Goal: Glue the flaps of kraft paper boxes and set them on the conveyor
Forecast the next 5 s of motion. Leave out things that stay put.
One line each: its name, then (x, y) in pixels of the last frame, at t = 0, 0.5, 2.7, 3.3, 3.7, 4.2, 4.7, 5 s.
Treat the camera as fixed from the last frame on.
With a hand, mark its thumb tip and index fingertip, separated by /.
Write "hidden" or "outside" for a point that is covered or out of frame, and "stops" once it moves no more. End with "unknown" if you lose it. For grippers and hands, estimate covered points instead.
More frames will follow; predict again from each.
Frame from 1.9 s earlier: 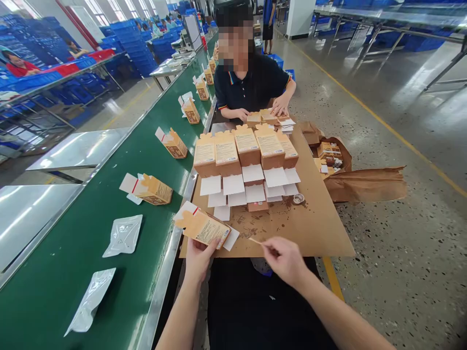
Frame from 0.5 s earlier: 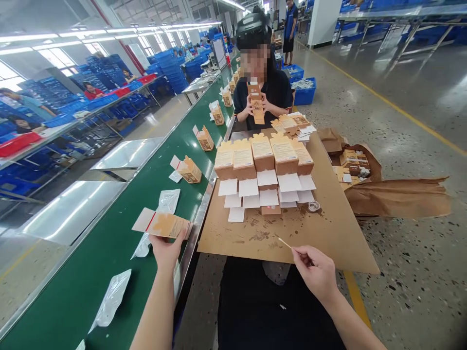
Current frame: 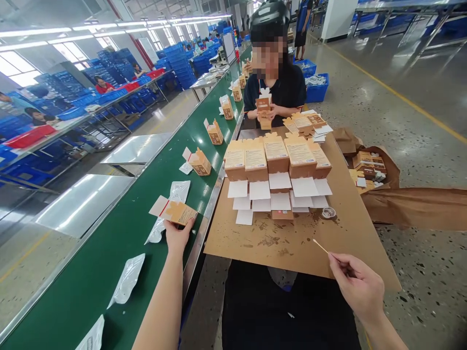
thin wooden glue stick: (323, 248) (368, 259) (292, 259) (306, 264) (314, 255) (327, 252) (331, 213) (321, 226)
kraft paper box: (177, 212) (213, 161) stops
kraft paper box: (235, 160) (235, 160) (254, 237) (181, 235) (198, 194) stops
kraft paper box: hidden hidden (238, 178) (238, 178) (238, 178) (239, 178) (221, 223) (230, 229)
left hand: (194, 219)/(175, 217) (186, 209)/(171, 208) (253, 245)/(233, 231) (198, 229)/(172, 226) (185, 237)/(159, 242) (241, 171)/(237, 174) (225, 230)/(218, 214) (238, 236)/(226, 226)
right hand: (326, 253)/(327, 260) (370, 266)/(371, 272) (299, 265)/(296, 277) (313, 269)/(309, 280) (321, 262)/(321, 271) (334, 258)/(331, 266) (334, 215)/(335, 222) (326, 232)/(322, 238)

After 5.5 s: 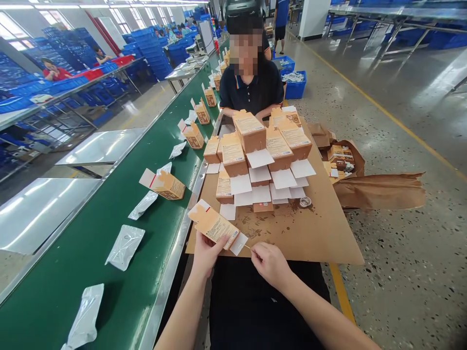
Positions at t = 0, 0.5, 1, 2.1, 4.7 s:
thin wooden glue stick: (248, 247) (272, 251) (276, 253) (312, 204) (295, 250)
kraft paper box: (215, 226) (231, 239) (174, 233) (193, 133) (193, 133)
kraft paper box: (225, 188) (225, 188) (225, 188) (221, 189) (179, 174)
left hand: (227, 234)/(213, 224) (236, 245)/(220, 235) (192, 228)/(171, 227) (220, 189)/(217, 187) (166, 245)/(136, 253)
right hand: (254, 249)/(254, 261) (279, 255)/(277, 267) (284, 258)/(281, 268) (314, 205)/(317, 214) (303, 256)/(302, 264)

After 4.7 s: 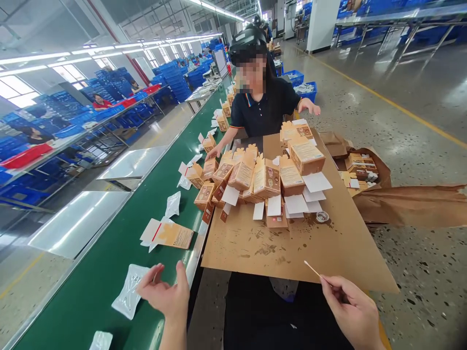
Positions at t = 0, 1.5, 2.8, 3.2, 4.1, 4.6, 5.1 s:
thin wooden glue stick: (314, 269) (350, 229) (302, 244) (258, 259) (289, 270) (287, 256) (309, 259)
kraft paper box: (205, 194) (224, 241) (223, 237) (228, 240) (189, 253) (171, 230) (198, 186)
left hand: (183, 255)/(156, 262) (227, 258)/(214, 237) (231, 243)/(218, 236) (237, 248)/(221, 239) (219, 246)/(201, 242) (194, 232)/(175, 231) (195, 235)/(169, 233)
right hand: (323, 278)/(322, 287) (355, 234)/(353, 240) (308, 250)/(306, 257) (265, 263)/(264, 275) (292, 272)/(293, 286) (294, 263)/(296, 274) (315, 265)/(314, 275)

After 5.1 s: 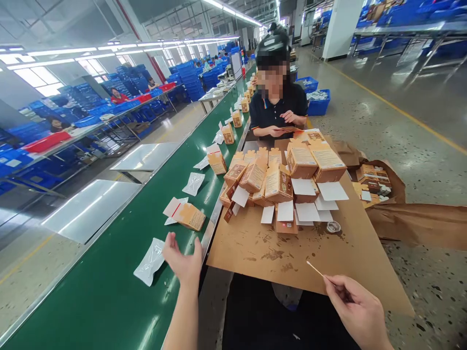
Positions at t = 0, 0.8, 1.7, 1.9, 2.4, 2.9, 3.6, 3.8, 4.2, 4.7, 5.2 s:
thin wooden glue stick: (316, 269) (353, 278) (337, 228) (342, 230) (263, 268) (283, 270) (298, 274) (298, 272) (289, 266) (331, 271) (368, 270)
kraft paper box: (235, 175) (222, 224) (236, 231) (239, 235) (241, 235) (248, 246) (188, 237) (173, 234) (177, 225) (216, 169) (216, 169)
kraft paper box: (252, 177) (252, 177) (252, 177) (252, 177) (252, 177) (252, 177) (252, 177) (252, 177) (252, 177) (252, 177) (240, 237)
left hand: (200, 233)/(176, 229) (215, 257)/(222, 253) (220, 238)/(220, 236) (233, 245)/(233, 238) (248, 244)/(237, 234) (255, 257)/(236, 244) unknown
right hand: (322, 277)/(320, 287) (361, 289)/(359, 296) (342, 232)/(344, 240) (348, 236)/(351, 246) (270, 272)/(268, 286) (292, 276)/(289, 288) (306, 282)/(304, 296) (308, 280)/(307, 292) (299, 271)/(297, 283) (341, 283)/(339, 292) (373, 279)/(371, 287)

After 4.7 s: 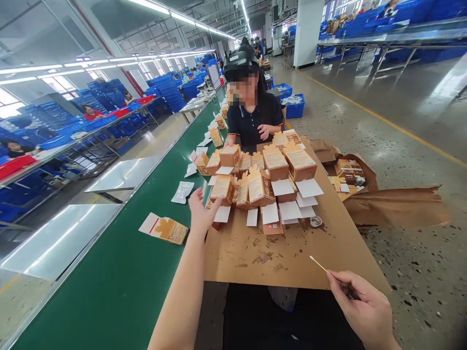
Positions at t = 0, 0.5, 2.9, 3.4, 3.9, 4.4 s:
thin wooden glue stick: (320, 264) (351, 258) (292, 283) (301, 274) (311, 267) (323, 223)
kraft paper box: (221, 190) (224, 245) (182, 257) (169, 233) stops
kraft paper box: hidden (232, 195) (232, 195) (232, 195) (232, 198) (231, 239)
left hand: (218, 202)/(203, 193) (221, 264)/(202, 243) (202, 253)/(184, 251) (177, 249)/(155, 253) (237, 210)/(237, 197) (225, 254)/(219, 238)
right hand: (329, 274)/(328, 284) (356, 265)/(356, 274) (300, 288)/(299, 302) (309, 279)/(309, 292) (320, 275)/(318, 284) (331, 227)/(333, 235)

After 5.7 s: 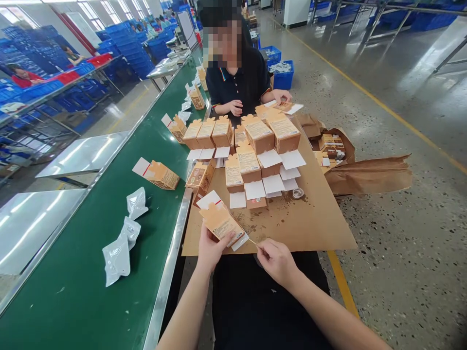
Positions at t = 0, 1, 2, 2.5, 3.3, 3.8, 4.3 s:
thin wooden glue stick: (253, 242) (279, 250) (299, 236) (311, 205) (307, 198) (240, 242) (260, 241)
kraft paper box: (221, 222) (145, 244) (142, 212) stops
kraft paper box: (198, 176) (198, 176) (205, 199) (213, 204) (195, 208) (208, 214) (218, 228)
left hand: (232, 231)/(218, 220) (172, 235)/(144, 237) (203, 206)/(199, 197) (225, 213)/(198, 199) (199, 218)/(188, 205) (216, 220)/(208, 211) (232, 238)/(211, 227)
right hand: (263, 246)/(260, 258) (286, 257)/(284, 265) (307, 243)/(305, 251) (318, 211)/(316, 218) (310, 202)/(310, 211) (245, 244)/(247, 256) (267, 245)/(265, 255)

